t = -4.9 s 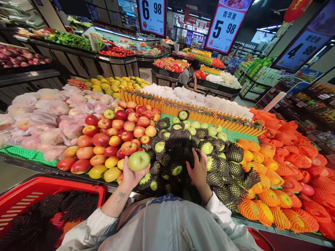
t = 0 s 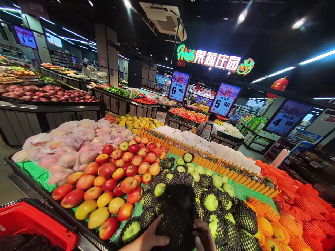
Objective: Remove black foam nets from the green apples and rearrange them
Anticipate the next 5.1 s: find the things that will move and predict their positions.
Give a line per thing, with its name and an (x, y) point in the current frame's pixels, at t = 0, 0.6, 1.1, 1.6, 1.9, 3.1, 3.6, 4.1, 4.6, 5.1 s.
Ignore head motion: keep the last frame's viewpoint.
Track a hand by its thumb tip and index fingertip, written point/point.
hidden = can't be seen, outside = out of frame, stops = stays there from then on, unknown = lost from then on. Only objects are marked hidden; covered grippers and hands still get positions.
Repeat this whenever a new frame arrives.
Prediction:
green apple: (172, 230) (177, 237) (174, 224) (171, 213) (158, 185) (169, 163) (172, 157) stops
black foam net: (175, 224) (178, 235) (176, 223) (174, 213) (160, 185) (170, 165) (171, 158) stops
green apple: hidden hidden hidden hidden hidden (180, 162) (180, 162) (181, 155) (173, 167) (184, 215)
left hand: (164, 244)/(174, 217) outside/(179, 220) unknown

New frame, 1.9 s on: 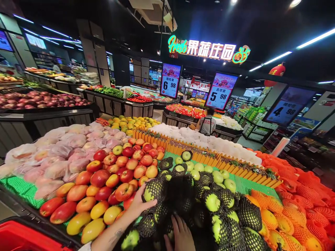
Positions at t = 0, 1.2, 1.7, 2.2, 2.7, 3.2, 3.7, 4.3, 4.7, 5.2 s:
green apple: (153, 192) (168, 163) (170, 157) stops
black foam net: (155, 191) (168, 165) (169, 157) stops
green apple: hidden (179, 161) (179, 161) (179, 153) (169, 169) (184, 219) (189, 222) (189, 222) (188, 222) (182, 213)
left hand: (157, 198)/(154, 181) (172, 162)/(171, 155) (178, 164)/(180, 159) (176, 155)/(180, 151) (170, 179)/(166, 160) (183, 234)/(184, 208) (181, 218)/(181, 207) (151, 211)/(153, 201) (138, 207)/(141, 197) (140, 206)/(143, 197)

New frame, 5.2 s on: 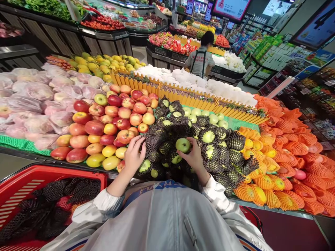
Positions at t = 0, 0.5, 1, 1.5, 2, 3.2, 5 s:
green apple: (183, 146) (172, 141) (173, 142) (174, 141) (174, 141) (175, 140) (188, 138)
black foam net: (152, 142) (148, 142) (151, 139) (166, 154) (177, 156) (176, 143) (187, 137)
left hand: (144, 144)/(145, 138) (145, 147)/(141, 138) (149, 148)/(142, 138) (155, 153)/(153, 145) (169, 155)/(165, 159) unknown
right hand: (178, 151)/(186, 139) (169, 146)/(174, 135) (172, 145)/(175, 139) (177, 151)/(174, 147) (182, 146)/(181, 145) (183, 138)/(182, 138) (185, 139)/(190, 131)

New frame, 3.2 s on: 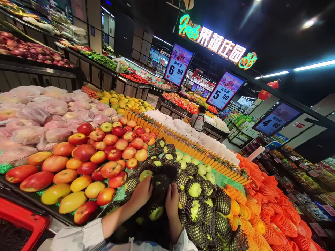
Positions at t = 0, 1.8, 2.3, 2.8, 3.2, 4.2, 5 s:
green apple: (160, 185) (175, 186) (177, 186) (171, 189) (170, 189) (169, 153) (170, 153)
black foam net: (160, 189) (174, 185) (176, 184) (171, 186) (170, 185) (169, 151) (169, 150)
right hand: (170, 186)/(168, 184) (171, 188)/(178, 179) (173, 189)/(179, 179) (180, 189)/(177, 180) (176, 189)/(178, 179) (167, 191)/(166, 182) (153, 196)/(154, 193)

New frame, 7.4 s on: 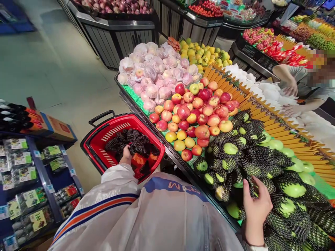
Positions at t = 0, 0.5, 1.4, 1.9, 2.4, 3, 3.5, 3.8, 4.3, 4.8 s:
bunch of black foam nets: hidden (134, 143) (142, 144) (151, 145) (275, 218) (285, 210) (273, 208) (279, 212) (285, 213) (279, 221)
right hand: (245, 181)/(252, 176) (246, 186)/(252, 182) (269, 204)/(281, 198) (289, 223)/(293, 217) (273, 232)/(302, 228) (296, 240)/(304, 242) (271, 220)/(276, 214) (268, 221)/(277, 215) (282, 228)/(283, 224) (280, 232)/(286, 231)

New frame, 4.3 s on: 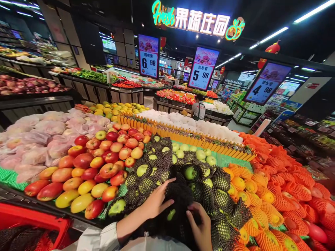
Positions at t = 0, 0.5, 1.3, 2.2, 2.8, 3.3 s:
bunch of black foam nets: (179, 196) (181, 208) (179, 213) (175, 218) (179, 212) (183, 212)
left hand: (172, 201)/(175, 180) (171, 215)/(181, 200) (170, 226)/(178, 206) (167, 215)/(176, 205) (169, 211)/(175, 211) (164, 207)/(174, 207)
right hand: (189, 212)/(190, 207) (190, 218)/(192, 212) (189, 220)/(191, 219) (182, 226)/(182, 219) (187, 228)/(189, 226) (194, 223)/(191, 220)

